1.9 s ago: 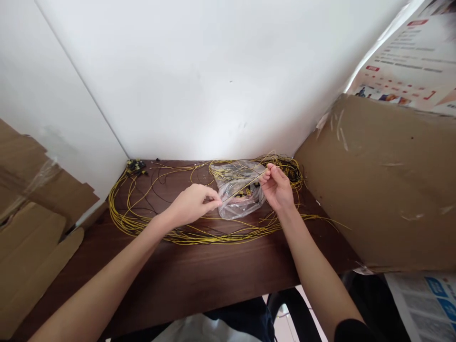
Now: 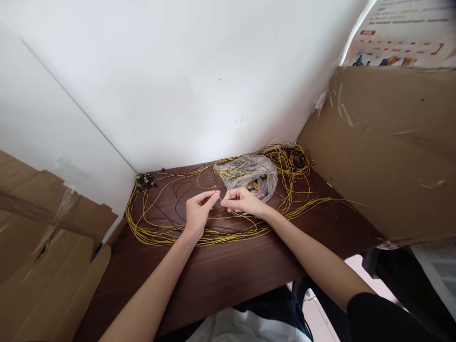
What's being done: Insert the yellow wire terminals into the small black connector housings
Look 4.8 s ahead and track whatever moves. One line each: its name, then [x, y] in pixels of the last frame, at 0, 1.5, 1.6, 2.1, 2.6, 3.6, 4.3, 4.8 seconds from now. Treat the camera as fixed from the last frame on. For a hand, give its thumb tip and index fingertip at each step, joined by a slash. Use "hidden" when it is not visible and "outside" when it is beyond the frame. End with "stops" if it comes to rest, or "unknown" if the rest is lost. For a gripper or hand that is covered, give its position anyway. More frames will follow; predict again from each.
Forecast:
left hand: [221, 195]/[219, 192] [224, 198]/[224, 198] stops
right hand: [221, 204]/[227, 208] [224, 201]/[224, 202] [224, 201]/[224, 202] [226, 202]/[225, 202] [227, 199]/[225, 198] [226, 200]/[225, 200] stops

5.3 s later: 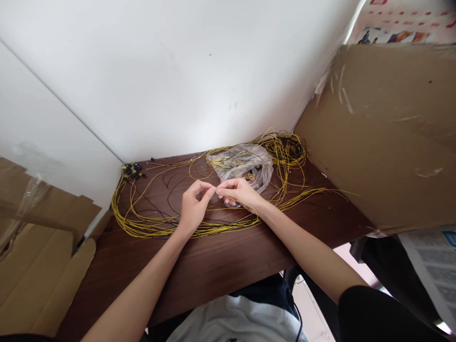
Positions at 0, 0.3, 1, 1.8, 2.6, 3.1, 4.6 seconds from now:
right hand: [216, 191]/[217, 195] [216, 191]/[217, 193] [216, 192]/[217, 193] [214, 193]/[216, 194] [215, 191]/[215, 193] [215, 189]/[217, 190] [238, 178]/[238, 181]

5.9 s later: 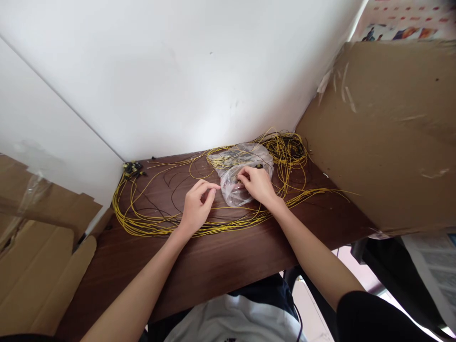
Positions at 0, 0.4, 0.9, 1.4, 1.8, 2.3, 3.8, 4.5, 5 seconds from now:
right hand: [241, 176]/[239, 178] [242, 175]/[239, 178] [241, 177]/[240, 180] [244, 174]/[241, 178] [244, 175]/[241, 178] [246, 173]/[242, 176] [224, 184]/[222, 186] [223, 191]/[224, 195] [224, 190]/[224, 193]

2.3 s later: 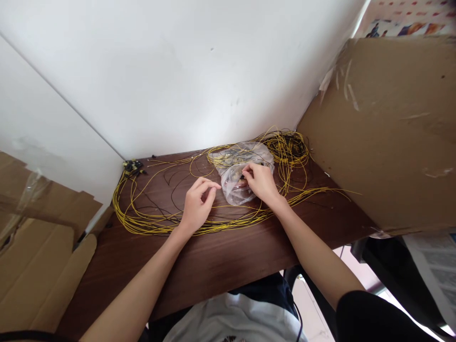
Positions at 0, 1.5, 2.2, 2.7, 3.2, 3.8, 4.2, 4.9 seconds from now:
right hand: [246, 172]/[243, 174] [225, 183]/[223, 185] [224, 189]/[225, 193] [224, 188]/[224, 192] [224, 190]/[224, 194] [221, 186]/[221, 183] [221, 187]/[223, 187] [219, 186]/[222, 182]

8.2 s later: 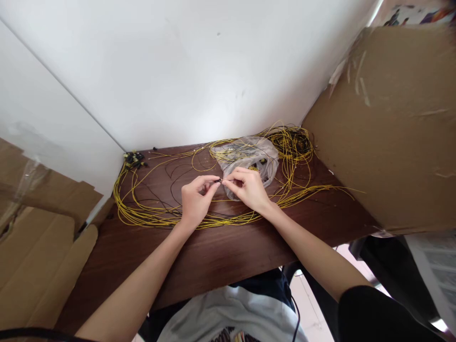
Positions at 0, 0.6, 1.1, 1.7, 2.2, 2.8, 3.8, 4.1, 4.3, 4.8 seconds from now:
yellow wire with metal terminal: [227, 199] [226, 200] [227, 200] [226, 200] [226, 200] [227, 200] [227, 236] stops
small black connector housing: [218, 181] [219, 181] [218, 181] [214, 176] [206, 178] [212, 175] stops
left hand: [219, 184]/[219, 179] [219, 184]/[221, 180] [219, 184]/[220, 180] [217, 180]/[215, 176] [215, 180]/[210, 179] [219, 180]/[218, 181] [217, 182]/[216, 185] stops
right hand: [224, 182]/[222, 185] [222, 183]/[222, 186] [224, 182]/[223, 186] [224, 180]/[222, 184] [224, 181]/[220, 184] [224, 181]/[220, 182] [221, 182]/[220, 183] [225, 181]/[217, 176] [222, 184]/[216, 181] [221, 182]/[220, 183]

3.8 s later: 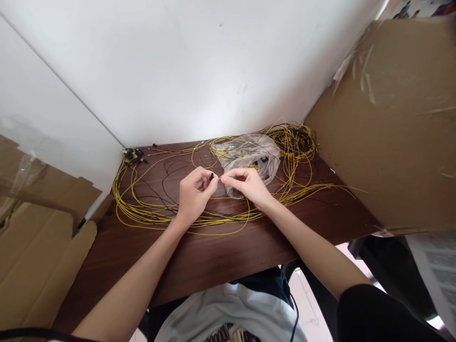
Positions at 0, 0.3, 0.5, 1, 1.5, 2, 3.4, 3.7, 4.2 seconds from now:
yellow wire with metal terminal: [227, 234] [227, 232] [227, 231] [227, 232] [228, 238] [223, 246] [219, 237] stops

